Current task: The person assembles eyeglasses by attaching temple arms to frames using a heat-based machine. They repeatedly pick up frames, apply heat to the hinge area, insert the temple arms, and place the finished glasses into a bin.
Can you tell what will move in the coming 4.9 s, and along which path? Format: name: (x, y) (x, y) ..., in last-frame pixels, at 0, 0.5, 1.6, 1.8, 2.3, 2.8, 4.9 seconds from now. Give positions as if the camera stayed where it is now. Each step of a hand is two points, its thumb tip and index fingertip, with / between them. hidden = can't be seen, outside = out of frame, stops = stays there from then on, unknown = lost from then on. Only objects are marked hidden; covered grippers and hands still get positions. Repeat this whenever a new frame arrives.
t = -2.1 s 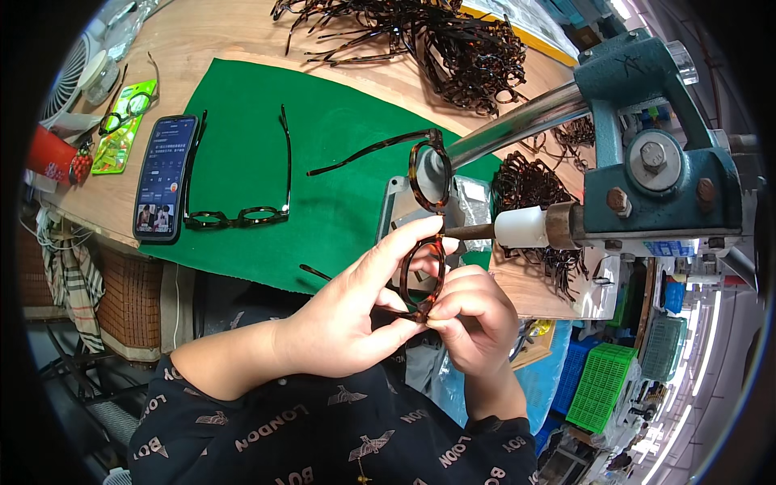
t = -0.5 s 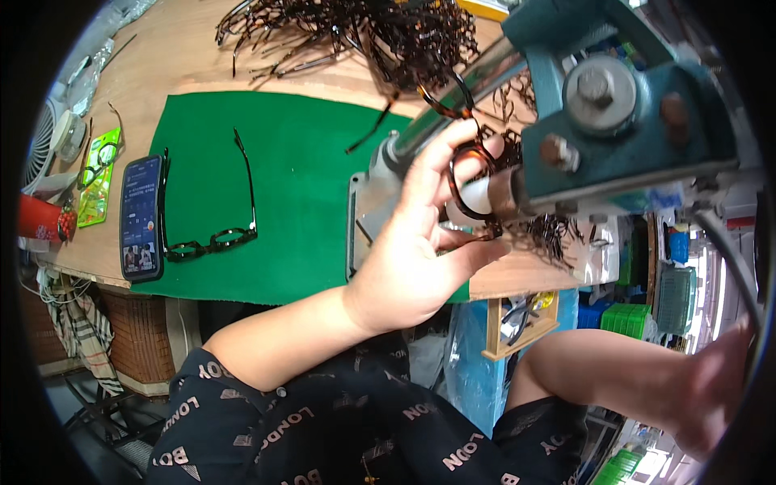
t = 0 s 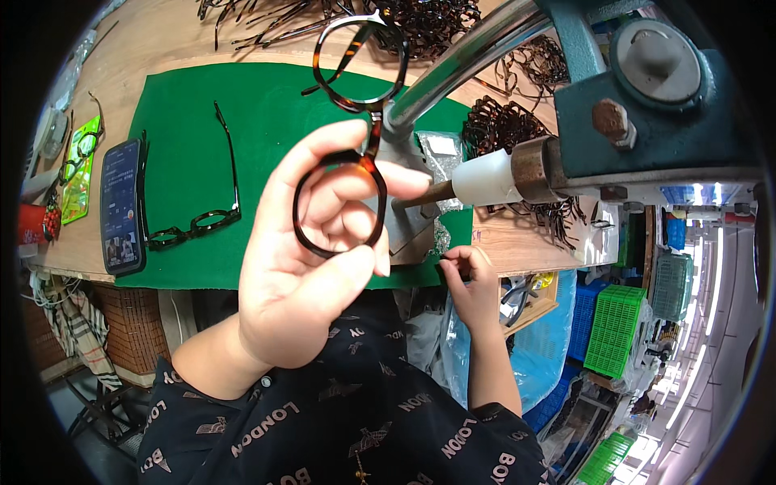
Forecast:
round tortoiseshell eyeglasses: (373, 131) (318, 220) (369, 352) (370, 353) (371, 356) (401, 305) (397, 257)
left hand: (367, 259)/(345, 119) (374, 308)/(377, 263) (410, 358)/(413, 351) (407, 362)/(409, 355) (408, 365)/(410, 358) (454, 313)/(454, 323) (418, 279)/(394, 303)
right hand: (443, 263)/(450, 258) (448, 264)/(453, 260) (420, 291)/(428, 286) (406, 291)/(413, 286) (406, 294)/(413, 285) (472, 273)/(477, 261) (738, 335)/(757, 278)

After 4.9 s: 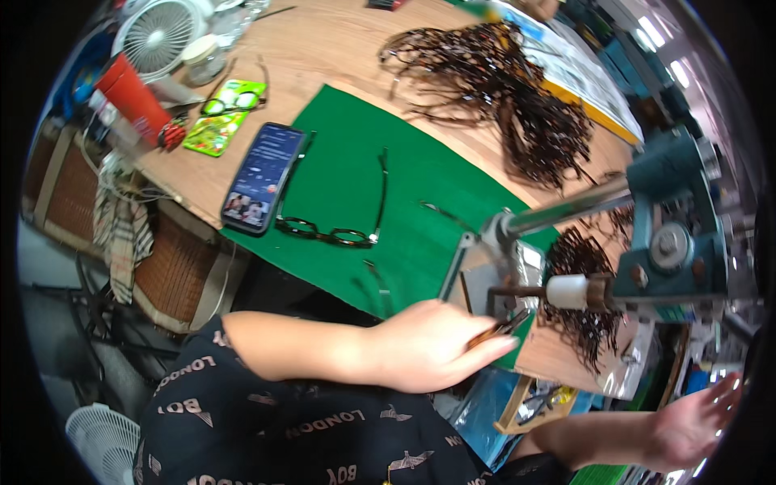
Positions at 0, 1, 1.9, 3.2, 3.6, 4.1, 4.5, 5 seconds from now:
round tortoiseshell eyeglasses: (485, 325) (356, 233) stops
round tortoiseshell eyeglasses: hidden hidden (486, 157) (388, 178) (449, 236) (458, 232) (450, 233) (446, 231)
pile of tortoiseshell eyeglasses: (503, 97) (498, 92) (469, 66) (475, 77) stops
left hand: (503, 341)/(475, 355) (556, 179)/(571, 169) (471, 160)/(487, 151) (372, 297)/(367, 156) (447, 268)/(461, 239) (451, 265)/(467, 235) (444, 268)/(459, 233) (439, 266)/(455, 232)

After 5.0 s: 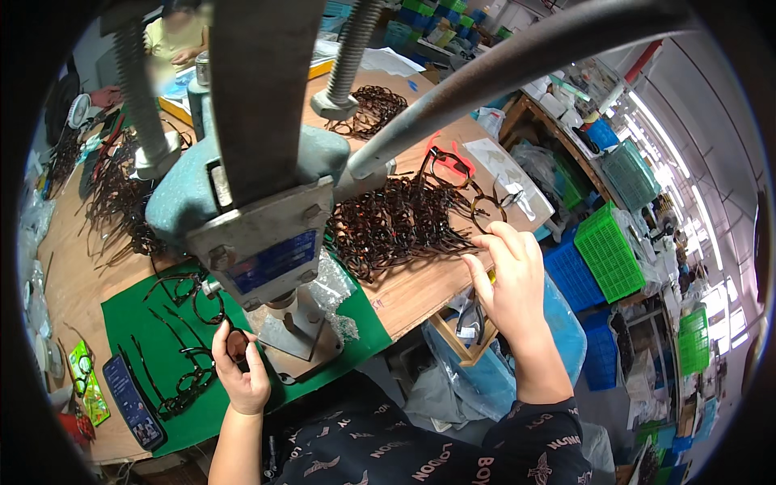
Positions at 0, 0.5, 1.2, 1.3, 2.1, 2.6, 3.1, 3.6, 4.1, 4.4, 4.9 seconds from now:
round tortoiseshell eyeglasses: (223, 325) (226, 322) (208, 333) (211, 336) (222, 334) (233, 327) (266, 326) (265, 323) (263, 323) (261, 325) (252, 323)
tortoiseshell eyeglass front: (470, 194) (417, 123) hidden hidden hidden hidden hidden hidden hidden hidden hidden
left hand: (250, 347)/(224, 322) (250, 343)/(225, 319) (261, 382)/(195, 335) (260, 385)/(197, 337) (272, 396)/(203, 332) (282, 394)/(213, 328) (299, 396)/(251, 325) (298, 395)/(255, 324) (300, 393)/(255, 321) (302, 391)/(249, 323) (294, 388)/(235, 321)
right hand: (472, 259)/(482, 243) (414, 125)/(418, 109) (381, 338)/(382, 331) (378, 338)/(377, 333) (372, 338)/(373, 332) (371, 338)/(371, 335) (302, 387)/(305, 380) (301, 387)/(302, 380) stops

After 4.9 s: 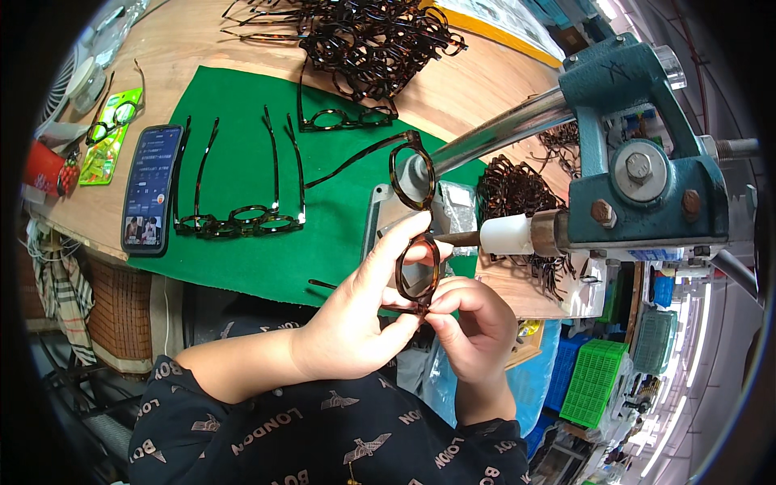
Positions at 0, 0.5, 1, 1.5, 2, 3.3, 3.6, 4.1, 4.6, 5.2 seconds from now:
round tortoiseshell eyeglasses: (427, 222) (425, 221) (427, 225) (430, 226) (432, 223) (497, 172) (415, 176) (372, 252) (348, 357) (376, 374)
left hand: (409, 314)/(420, 208) (409, 315)/(417, 209) (412, 316)/(420, 214) (411, 314)/(423, 217) (420, 319)/(426, 214) (502, 281)/(488, 153) (402, 273)/(395, 156) (419, 321)/(420, 284) (398, 373)/(416, 372) (410, 382)/(417, 376)

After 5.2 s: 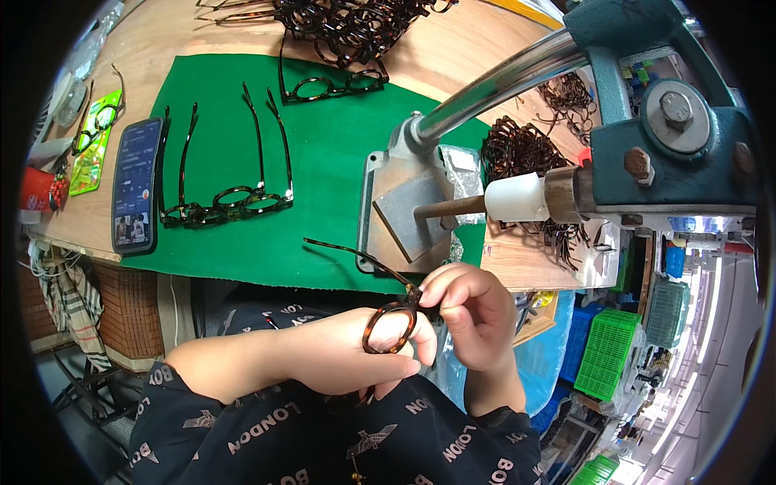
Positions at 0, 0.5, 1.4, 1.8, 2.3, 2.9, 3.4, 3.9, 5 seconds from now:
left hand: (414, 369)/(422, 361) (414, 372)/(423, 368) (423, 379)/(428, 377) (424, 379)/(433, 375) (423, 375)/(434, 369) (428, 372)/(438, 365) stops
right hand: (435, 301)/(440, 301) (424, 307)/(434, 302) (426, 308)/(435, 300) (423, 309)/(425, 302) (422, 305)/(426, 295) (431, 292)/(431, 283) (422, 283)/(422, 267) (427, 287)/(426, 275) (429, 283)/(423, 275)

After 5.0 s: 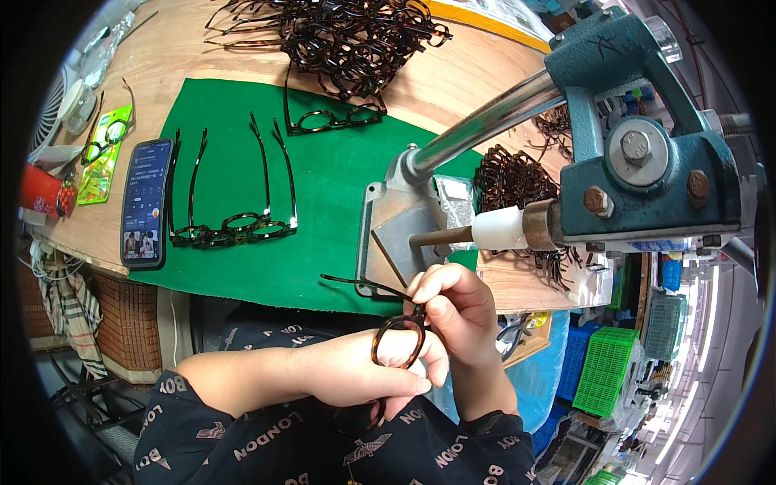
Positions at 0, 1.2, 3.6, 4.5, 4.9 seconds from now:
round tortoiseshell eyeglasses: (381, 375) (464, 302) (545, 280) (365, 339) (291, 299)
left hand: (427, 386)/(435, 382) (511, 291)/(515, 316) (569, 273)/(562, 312) (411, 361)/(376, 367) (333, 322)/(291, 306)
right hand: (422, 305)/(417, 297) (527, 298)/(514, 283) unknown

